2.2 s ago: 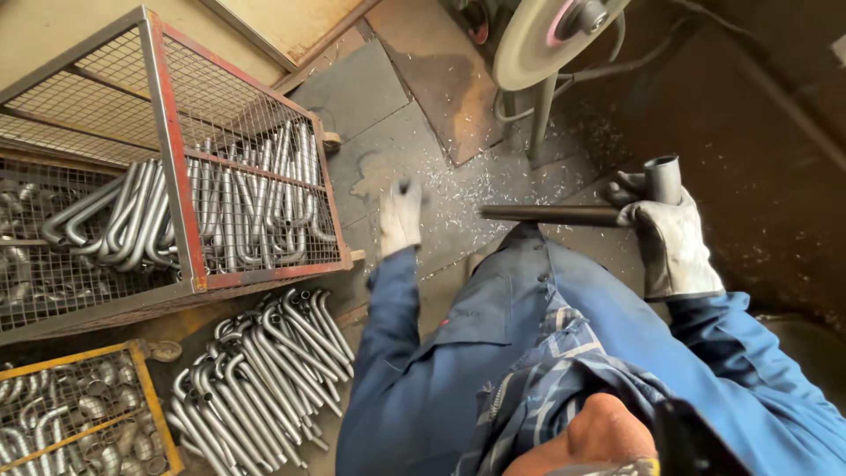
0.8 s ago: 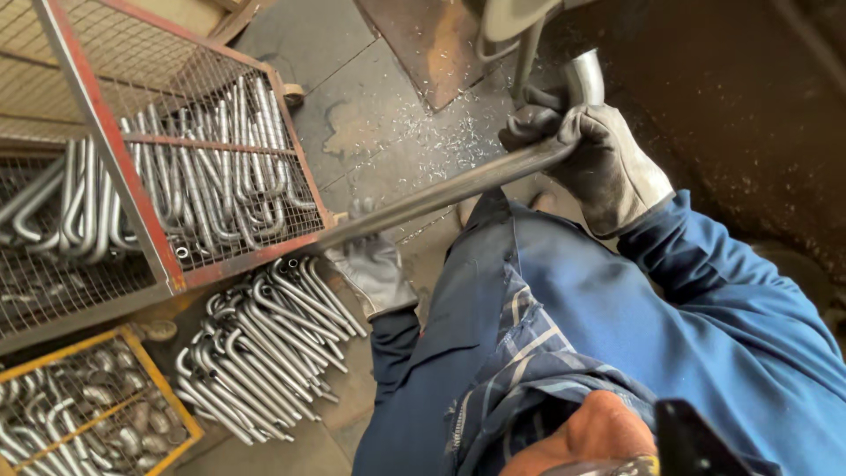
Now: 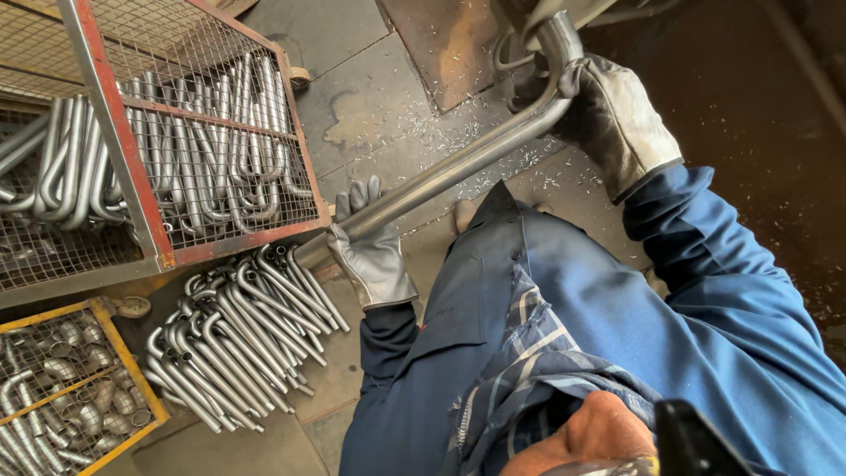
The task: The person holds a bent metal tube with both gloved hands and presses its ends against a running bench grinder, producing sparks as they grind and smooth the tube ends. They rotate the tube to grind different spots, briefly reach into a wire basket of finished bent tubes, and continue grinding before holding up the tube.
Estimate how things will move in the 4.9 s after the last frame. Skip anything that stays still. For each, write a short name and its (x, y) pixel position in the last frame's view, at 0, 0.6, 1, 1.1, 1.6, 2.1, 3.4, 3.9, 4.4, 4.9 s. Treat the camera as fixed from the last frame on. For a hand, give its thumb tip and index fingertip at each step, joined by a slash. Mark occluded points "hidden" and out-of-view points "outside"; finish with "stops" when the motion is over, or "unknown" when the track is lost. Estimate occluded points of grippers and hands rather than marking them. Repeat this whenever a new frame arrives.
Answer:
left hand: (326, 225)/(341, 191) (317, 209)/(332, 180) (317, 209)/(333, 178) (320, 207)/(335, 176) (317, 205)/(334, 175) (321, 208)/(337, 177) (331, 214)/(344, 184) stops
right hand: (571, 69)/(545, 62) (542, 95)/(539, 86) (560, 73)/(538, 67) (562, 69)/(538, 66) (536, 107)/(534, 75) (546, 86)/(540, 66) (533, 210)/(504, 203) (529, 252)/(499, 240) (531, 246)/(499, 233) (532, 276)/(499, 255)

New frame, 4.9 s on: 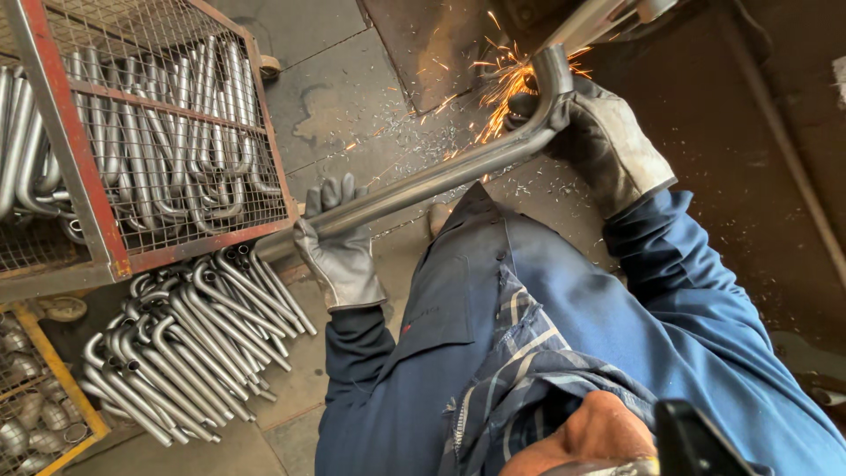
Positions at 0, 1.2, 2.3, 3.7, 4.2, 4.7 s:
bent metal tube: (420, 186) (411, 167) (379, 168) (518, 195) (525, 177) (580, 178)
left hand: (297, 224)/(315, 190) (266, 179)/(285, 170) (236, 195)/(253, 169) (567, 104)/(566, 107) (563, 110)/(567, 84) (580, 125)/(600, 116)
right hand: (517, 297)/(482, 273) (530, 288)/(495, 255) (521, 224)/(490, 185) (563, 131)/(567, 130) (558, 124)/(545, 110) (638, 152)/(578, 163)

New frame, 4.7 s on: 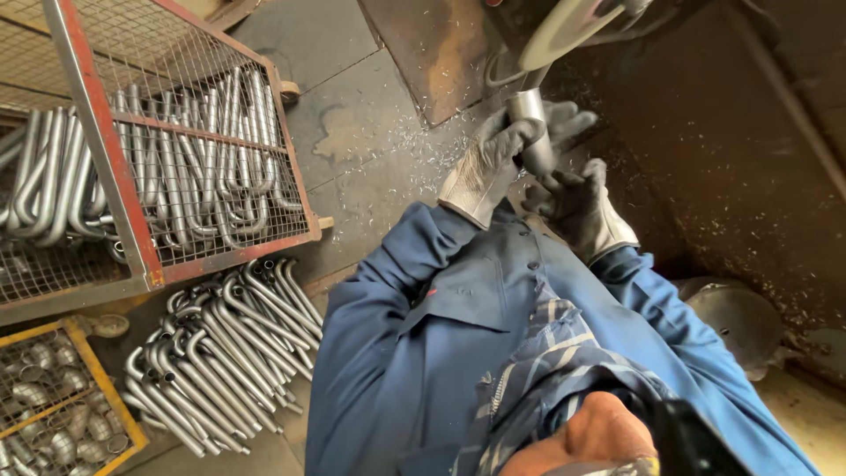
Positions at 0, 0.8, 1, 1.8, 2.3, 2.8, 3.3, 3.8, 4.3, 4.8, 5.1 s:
bent metal tube: (545, 172) (618, 165) (632, 162) (623, 125) (625, 111) (638, 99) (604, 131) (463, 152) (448, 175) (448, 139) (439, 143)
left hand: (527, 119)/(552, 111) (533, 91)/(577, 78) (527, 95)/(573, 84) (491, 107)/(542, 90) (491, 103)/(539, 86) (490, 97)/(547, 85) (498, 143)/(517, 125) (494, 173)/(508, 144) (347, 177)/(356, 149) (339, 129)/(351, 116) (334, 134)/(344, 123)
right hand: (603, 144)/(548, 160) (691, 165)/(680, 165) (708, 157)/(692, 162) (730, 106)/(722, 117) (735, 73)/(724, 93) (754, 54)/(732, 71) (649, 117)/(634, 128) (524, 173)/(530, 113) (557, 154)/(540, 104) (573, 78)/(562, 92) (552, 97)/(543, 91)

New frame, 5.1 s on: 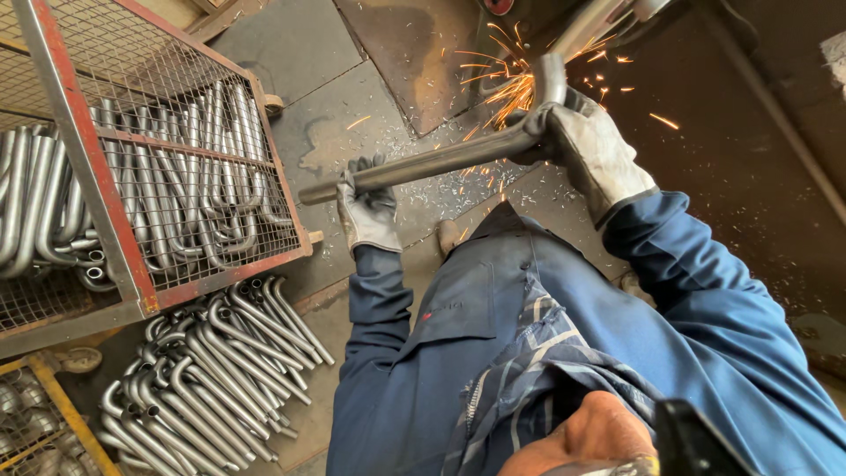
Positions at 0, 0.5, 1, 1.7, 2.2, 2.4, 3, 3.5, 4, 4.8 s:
bent metal tube: (436, 161) (442, 159) (443, 156) (439, 159) (452, 166) (432, 168) (419, 160) (427, 166) (417, 159) (375, 172)
left hand: (335, 156)/(344, 145) (338, 159)/(351, 145) (334, 150)/(347, 140) (332, 155)/(340, 143) (348, 170)/(354, 157) (327, 169)/(333, 157) (310, 164)/(315, 149) (325, 174)/(332, 161) (310, 164)/(313, 144) (294, 176)/(278, 148)
right hand: (538, 119)/(530, 113) (552, 112)/(540, 115) (567, 106)/(550, 100) (560, 114)/(547, 118) (576, 107)/(563, 118) (570, 112)/(546, 113) (564, 104)/(541, 109) (568, 115)/(562, 120) (550, 127)/(535, 113) (528, 144)/(499, 94)

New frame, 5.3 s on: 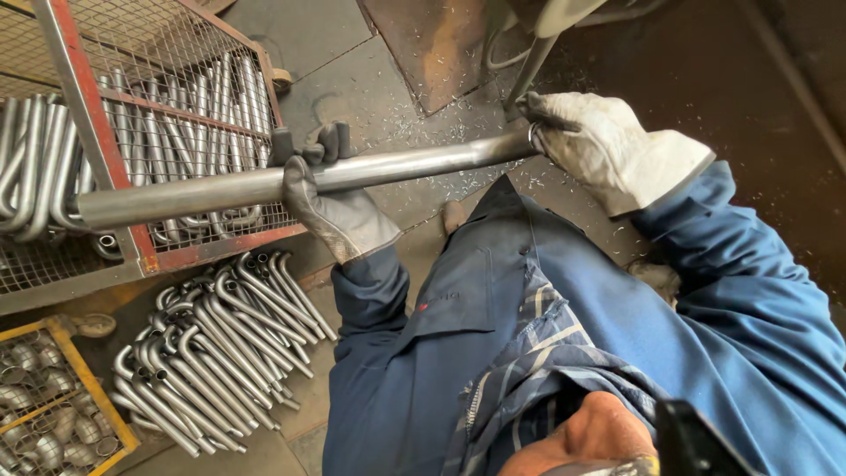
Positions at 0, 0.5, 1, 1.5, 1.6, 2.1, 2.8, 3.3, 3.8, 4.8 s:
bent metal tube: (357, 172) (365, 170) (435, 154) (530, 107) (538, 90) outside (520, 38) (472, 86) (450, 145) (427, 150)
left hand: (295, 164)/(297, 145) (292, 153)/(288, 130) (379, 115)/(389, 108) (548, 94)/(542, 71) (553, 56)/(562, 53) outside outside (424, 106)/(449, 69) (306, 180)/(339, 154) (295, 198)/(324, 173)
right hand: (533, 127)/(528, 105) (588, 137)/(581, 72) (518, 186)/(480, 129) (522, 100)/(538, 46) (532, 74)/(547, 37) outside (531, 3)/outside (523, 53)/(514, 74) (620, 23)/(594, 36) (588, 21)/(566, 52)

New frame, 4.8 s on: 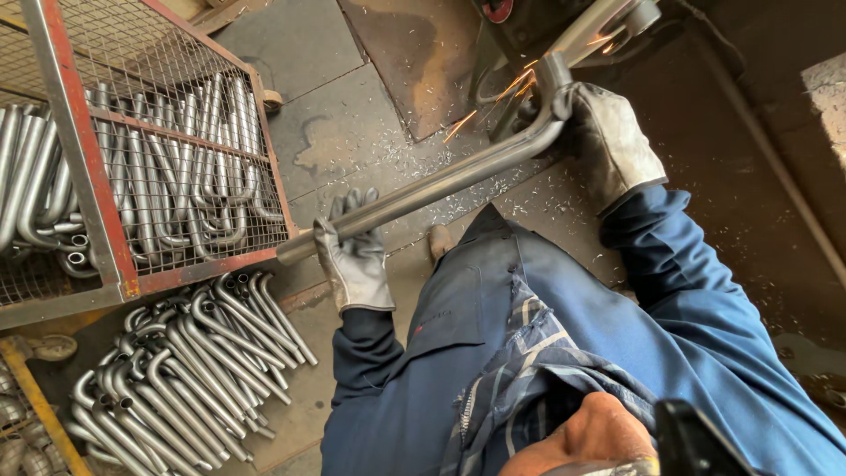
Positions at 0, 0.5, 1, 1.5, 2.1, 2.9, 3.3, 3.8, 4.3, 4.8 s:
bent metal tube: (436, 185) (425, 190) (357, 96) (393, 26) (388, 124) (412, 177) (388, 185) (337, 210) (330, 225) (367, 223)
left hand: (317, 221)/(339, 199) (309, 217)/(329, 192) (226, 59)/(280, 14) outside (242, 100)/(277, 94) (281, 221)/(305, 189) (259, 217)/(273, 193) (240, 285)/(228, 246) (245, 312)/(228, 275) (272, 281)/(269, 241)
right hand: (568, 98)/(551, 117) (565, 105)/(542, 109) (528, 115)/(511, 103) (543, 90)/(522, 91) (534, 106)/(542, 104) (563, 92)/(552, 68) (541, 113)/(516, 84) (461, 157)/(440, 87) (452, 119)/(457, 68) (488, 157)/(495, 122)

